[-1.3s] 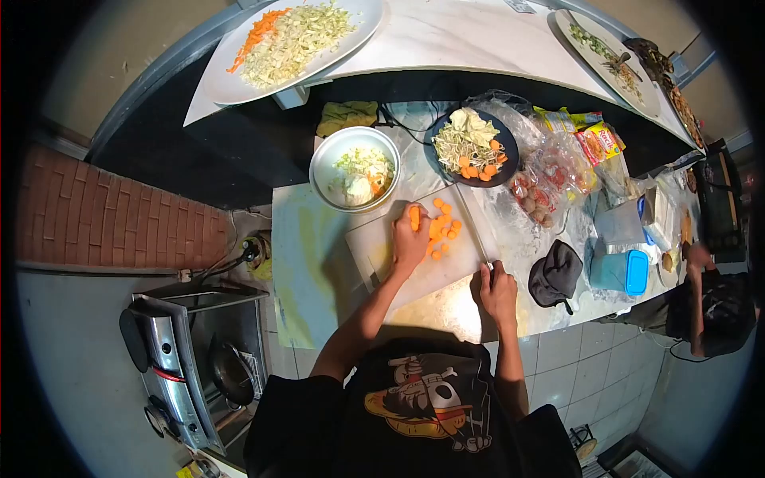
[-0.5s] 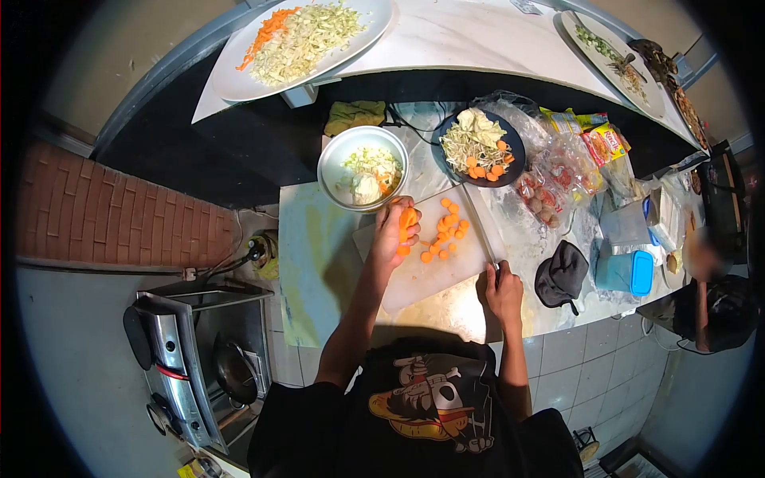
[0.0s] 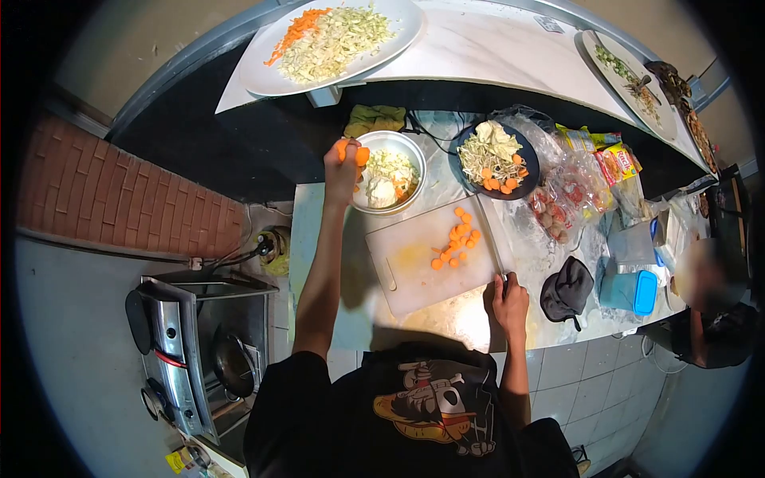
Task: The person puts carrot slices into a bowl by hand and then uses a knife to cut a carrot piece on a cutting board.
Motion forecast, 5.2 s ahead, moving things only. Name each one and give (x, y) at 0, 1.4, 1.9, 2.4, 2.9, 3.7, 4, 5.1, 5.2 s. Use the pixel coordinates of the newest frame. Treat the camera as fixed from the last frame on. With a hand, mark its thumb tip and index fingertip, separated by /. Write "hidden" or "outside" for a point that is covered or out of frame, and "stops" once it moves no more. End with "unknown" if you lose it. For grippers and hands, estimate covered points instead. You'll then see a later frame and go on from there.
handful of carrot slices: (353, 153) (362, 176) stops
handful of carrot slices: (446, 256) (447, 257) (452, 254) (462, 248) stops
left hand: (356, 139)/(360, 141) (451, 262)/(451, 245) (459, 261)/(454, 241) (470, 257)/(466, 236) (464, 257)/(463, 244) (464, 249)/(468, 233) (467, 251)/(469, 234) (462, 255)/(463, 247) (460, 253)/(461, 245)

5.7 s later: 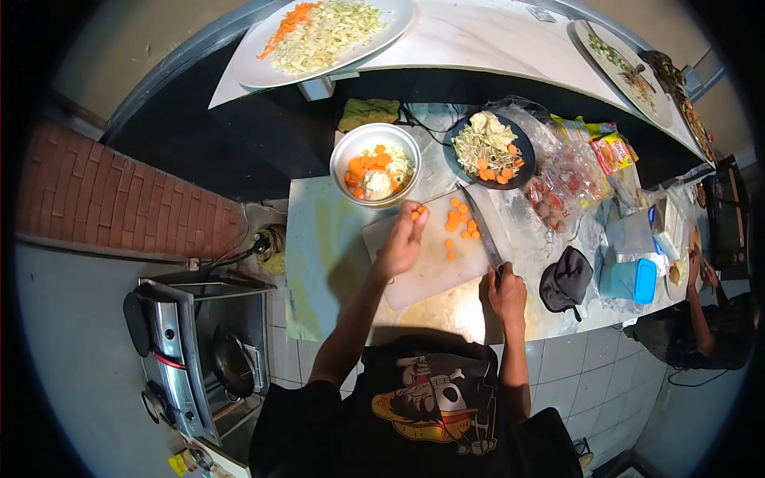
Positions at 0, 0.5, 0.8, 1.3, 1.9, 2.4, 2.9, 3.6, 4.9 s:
kitchen knife: (489, 241) (490, 241) (492, 240) (493, 239) (483, 201) stops
handful of carrot slices: (418, 213) (357, 155) hidden hidden hidden hidden hidden hidden hidden
pair of carrot slices: (451, 250) (451, 250) (451, 250) (451, 246) (453, 255) (381, 191) (393, 178) hidden hidden
few carrot slices: (471, 229) (471, 229) (471, 229) (471, 229) (471, 225) (470, 225) (468, 226) (492, 238) (397, 152)
few carrot slices: (453, 221) (453, 221) (453, 221) (453, 221) (453, 221) (453, 221) (453, 221) (456, 223) (346, 167)
left hand: (425, 211)/(421, 209) (364, 150)/(358, 143) (374, 150)/(372, 142) (456, 255)/(456, 237) (451, 252)/(452, 247) (393, 189)/(391, 179) (394, 185)/(393, 170) (458, 229)/(455, 213) (350, 154)/(347, 152)
right hand: (491, 266)/(501, 270) (497, 266)/(506, 266) (497, 269)/(505, 266) (496, 267)/(507, 264) (472, 241)/(475, 219) (466, 235)/(469, 220) (470, 237)/(469, 228) (480, 240)/(479, 236) (388, 155)/(383, 151)

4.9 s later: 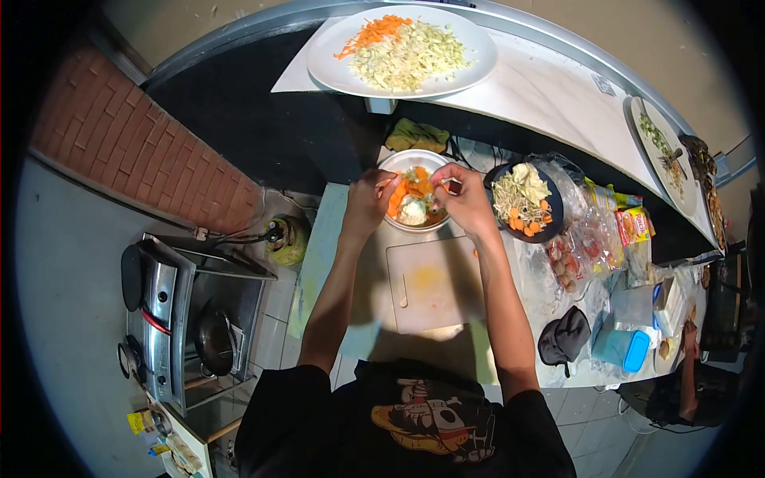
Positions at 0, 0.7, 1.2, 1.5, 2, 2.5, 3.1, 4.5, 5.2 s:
kitchen knife: (515, 253) (515, 253) (515, 253) (515, 253) (515, 253) (515, 253) (515, 253) (515, 253) (512, 286)
small carrot piece: hidden hidden hidden hidden (482, 244) (482, 244) (482, 245) (395, 214) (464, 279)
few carrot slices: (481, 251) (481, 251) (481, 251) (480, 256) (456, 233) (420, 193) hidden hidden hidden
few carrot slices: hidden hidden hidden hidden (485, 260) (486, 265) (493, 267) (427, 186) hidden
left hand: (398, 176)/(395, 172) (392, 197)/(394, 191) (478, 263)/(481, 241) (478, 259)/(485, 244) (460, 236)/(461, 224) (418, 201)/(420, 185) (481, 250)/(487, 234) (394, 219)/(392, 206) (466, 282)/(471, 269)
right hand: (436, 187)/(431, 182) (460, 192)/(440, 169) (491, 260)/(490, 244) (489, 262)/(490, 247) (486, 263)/(488, 248) (486, 270)/(489, 255) (493, 276)/(499, 266) (425, 191)/(432, 180) (507, 315)/(520, 311)

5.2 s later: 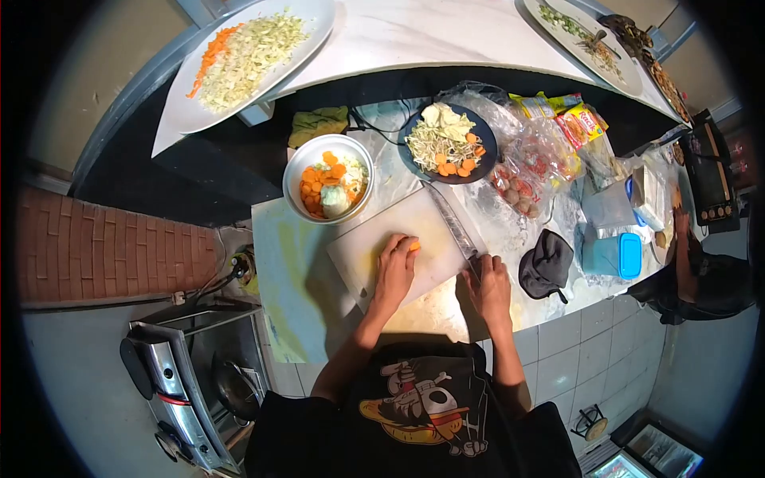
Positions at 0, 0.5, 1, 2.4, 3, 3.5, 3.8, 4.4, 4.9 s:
kitchen knife: (461, 237) (431, 258) (428, 254) (421, 256) stops
left hand: (416, 249)/(415, 234) (407, 243)/(412, 233) (400, 248)/(408, 235) (403, 253)/(408, 238) stops
right hand: (472, 266)/(484, 257) (445, 288)/(448, 269) (440, 292)/(439, 254) (437, 296)/(430, 257) (434, 295)/(431, 255) (436, 297)/(430, 259) (437, 297)/(430, 259) (433, 295)/(427, 255) (435, 299)/(431, 260)

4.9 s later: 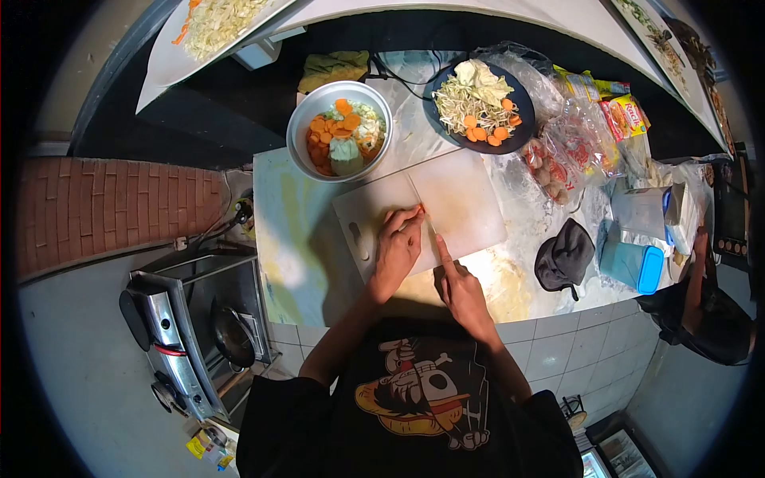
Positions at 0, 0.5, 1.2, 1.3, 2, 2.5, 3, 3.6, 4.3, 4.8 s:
left hand: (415, 222)/(423, 205) (416, 221)/(423, 207) (419, 215)/(420, 203) (419, 211)/(419, 201) stops

